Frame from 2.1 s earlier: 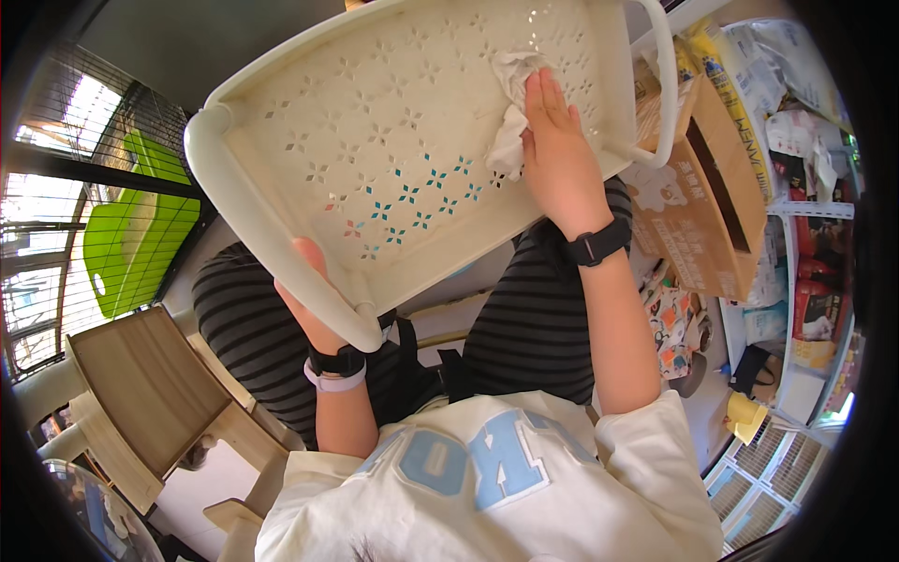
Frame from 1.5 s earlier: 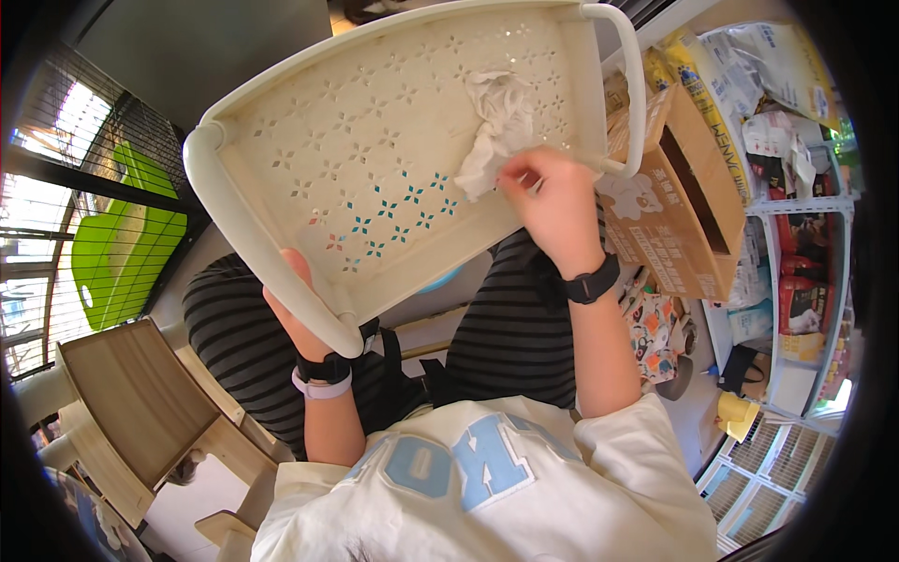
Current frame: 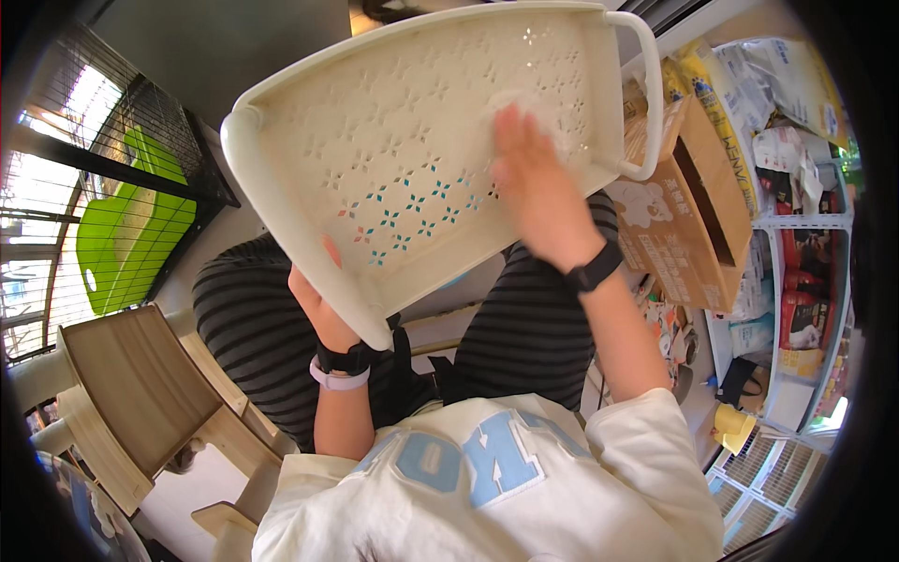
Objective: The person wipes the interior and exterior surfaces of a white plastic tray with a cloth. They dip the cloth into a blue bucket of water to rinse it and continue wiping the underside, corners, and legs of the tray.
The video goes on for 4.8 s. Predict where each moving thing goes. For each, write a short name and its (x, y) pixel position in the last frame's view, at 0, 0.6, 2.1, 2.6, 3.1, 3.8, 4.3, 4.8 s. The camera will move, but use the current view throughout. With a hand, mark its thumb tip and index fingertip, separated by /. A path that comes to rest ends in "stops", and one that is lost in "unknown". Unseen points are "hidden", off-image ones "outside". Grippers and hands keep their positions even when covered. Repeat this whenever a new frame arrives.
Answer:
white wiping cloth: (523, 121) (403, 217) (466, 96) (528, 68) (516, 84) (421, 53) (405, 99) (392, 107)
left hand: (327, 247)/(340, 252) (325, 249)/(339, 267) (345, 254)/(346, 236) (354, 250)/(353, 221) (355, 253)/(350, 220) (344, 253)/(346, 251) (337, 254)/(335, 252) (329, 243)/(333, 262)
right hand: (496, 172)/(496, 120) (380, 279)/(364, 214) (484, 97)/(450, 45) (555, 66)/(520, 24) (450, 87)/(446, 31) (440, 109)/(415, 49) (349, 155)/(324, 90) (306, 175)/(279, 115)

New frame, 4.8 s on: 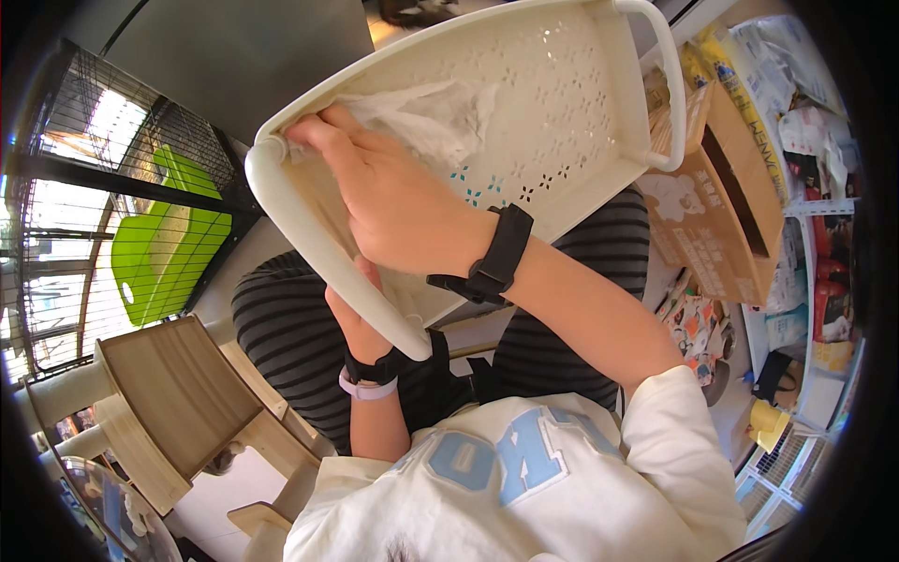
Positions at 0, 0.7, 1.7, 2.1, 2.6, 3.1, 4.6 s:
white wiping cloth: (419, 119) (425, 114) (302, 165) (431, 106) (366, 135) (358, 123) (336, 120)
left hand: (365, 254)/(370, 272) (362, 259)/(363, 292) (368, 256)/(369, 254) (370, 260)/(367, 244) (359, 260)/(355, 242) (359, 254)/(368, 264) (370, 252)/(376, 272)
right hand: (339, 191)/(306, 134) (351, 183)/(317, 154) (352, 160)/(301, 131) (549, 41)/(504, 20) (443, 71)/(443, 62) (439, 103)/(386, 54) (414, 131)/(346, 91)

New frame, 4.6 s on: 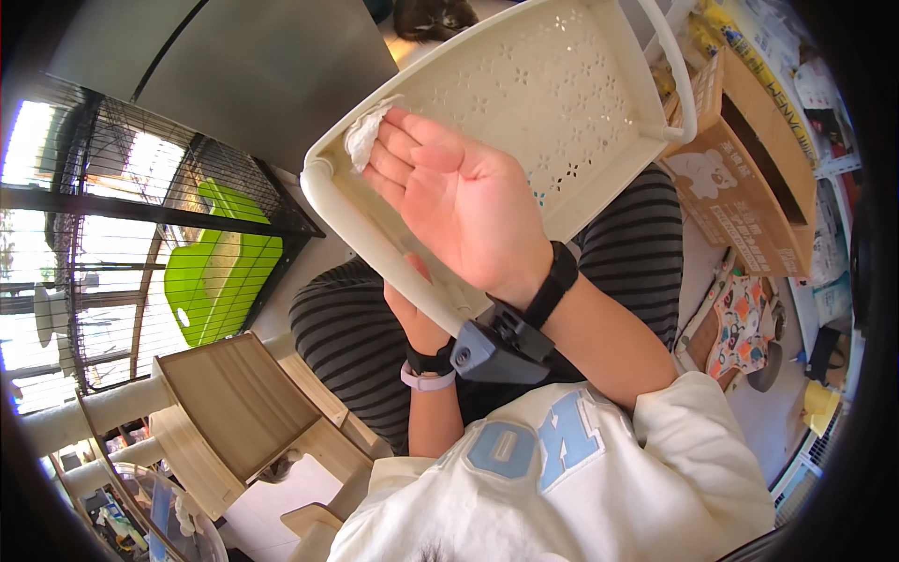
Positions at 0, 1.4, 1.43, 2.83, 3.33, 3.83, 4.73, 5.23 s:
white wiping cloth: (365, 136) (382, 129) (391, 132) (351, 156) (363, 144) (377, 126) (372, 144) (396, 126)
right hand: (433, 138)/(371, 110) (450, 90)/(393, 86) (469, 81)/(407, 73) (389, 154)/(360, 126) (383, 186)/(360, 125) (385, 196)/(372, 121) (386, 213)/(362, 141) (415, 178)/(404, 109)

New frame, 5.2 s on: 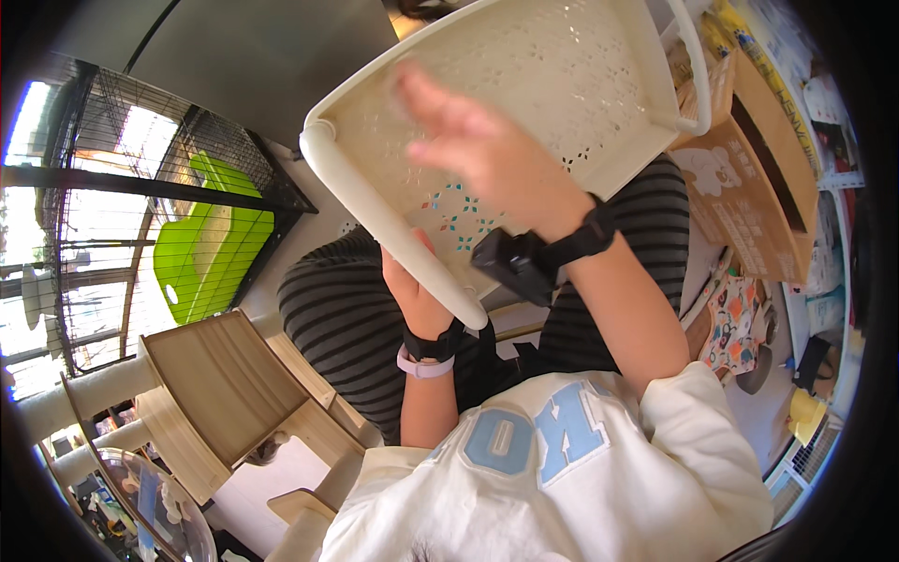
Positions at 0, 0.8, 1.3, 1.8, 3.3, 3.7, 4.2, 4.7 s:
white plastic tiered tray cart: (503, 124) (495, 132) (501, 124) (493, 128) (505, 128) (497, 136) stops
white wiping cloth: (399, 96) (372, 103) (452, 97) (574, 29) (555, 176) (568, 123) (585, 130) (585, 130)
left hand: (426, 242)/(423, 241) (428, 244)/(426, 232) (411, 238)/(418, 254) (401, 232)/(418, 245) (416, 242)/(431, 233) (422, 237)/(429, 237) (411, 240)/(423, 224) (428, 237)/(422, 228)
right hand: (418, 150)/(407, 79) (448, 117)/(404, 84) (408, 149)/(372, 119) (600, 40)/(551, 6) (492, 246)/(481, 185) (574, 175)/(572, 115) (561, 209)/(556, 199) (537, 226)/(537, 226)

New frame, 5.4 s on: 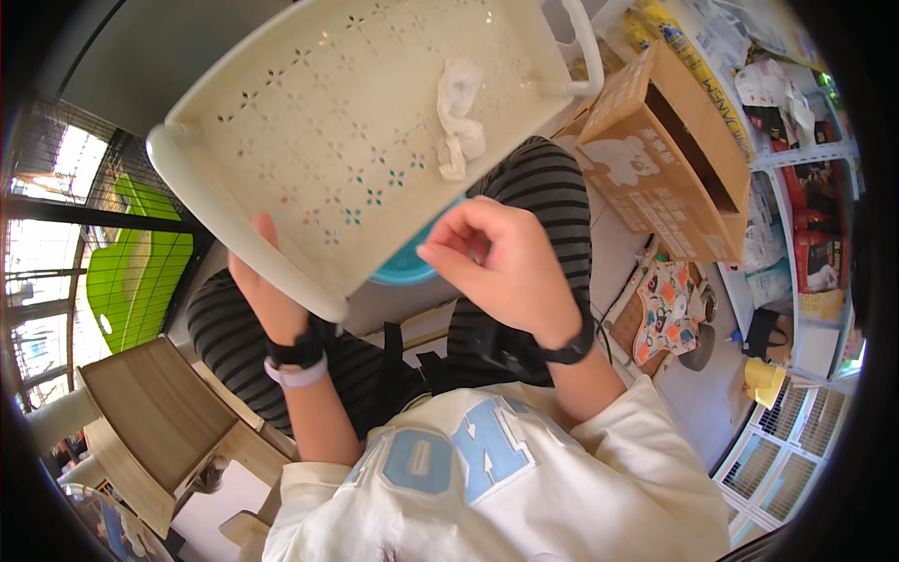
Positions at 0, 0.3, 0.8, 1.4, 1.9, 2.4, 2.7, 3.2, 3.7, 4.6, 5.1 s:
white plastic tiered tray cart: (362, 126) (305, 64) (298, 43) (283, 45) (336, 109) (361, 155) (374, 159) (385, 157) stops
white wiping cloth: (458, 119) (458, 119) (458, 119) (458, 119) (458, 119) (506, 146) (532, 131) (538, 133) (543, 123) (544, 114) (522, 155)
left hand: (256, 211)/(266, 194) (188, 122)/(202, 114) (177, 80)/(193, 81) (187, 120)/(183, 98) (215, 217)/(229, 211) (243, 277)/(256, 249) (266, 294)/(265, 255) (272, 297)/(258, 263) (267, 300)/(259, 267) (275, 301)/(264, 268) (278, 300)/(270, 262)
right hand: (429, 255)/(443, 253) (398, 251)/(410, 258) (356, 105)/(367, 108) (319, 188)/(325, 183) (477, 133)/(473, 96) (516, 141)/(519, 127) (543, 126)/(545, 115) (559, 118)/(555, 112) (561, 123)/(564, 113) (563, 113)/(560, 104) (537, 149)/(532, 140)

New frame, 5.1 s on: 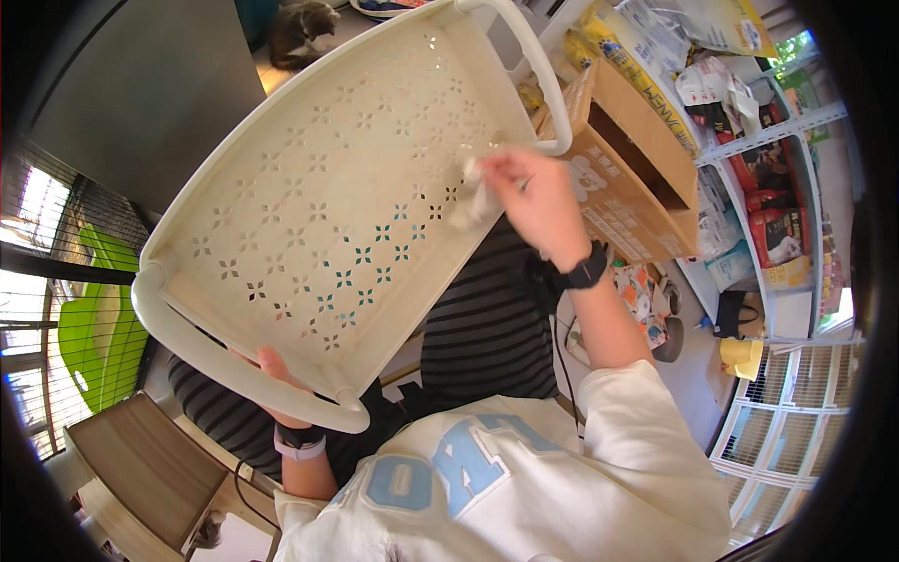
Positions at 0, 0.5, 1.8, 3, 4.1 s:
white plastic tiered tray cart: (344, 208) (350, 206) (317, 206) (210, 50) (213, 178)
white wiping cloth: (475, 194) (452, 141) (364, 240) (351, 255) (357, 259)
left hand: (261, 354)/(247, 317) (275, 347)/(262, 321) (243, 322)/(258, 343) (108, 166)/(128, 145) (132, 181)/(132, 185)
right hand: (488, 186)/(483, 178) (455, 169)/(453, 118) (387, 302)/(346, 276) (350, 225)/(344, 219) (368, 255)/(366, 255)

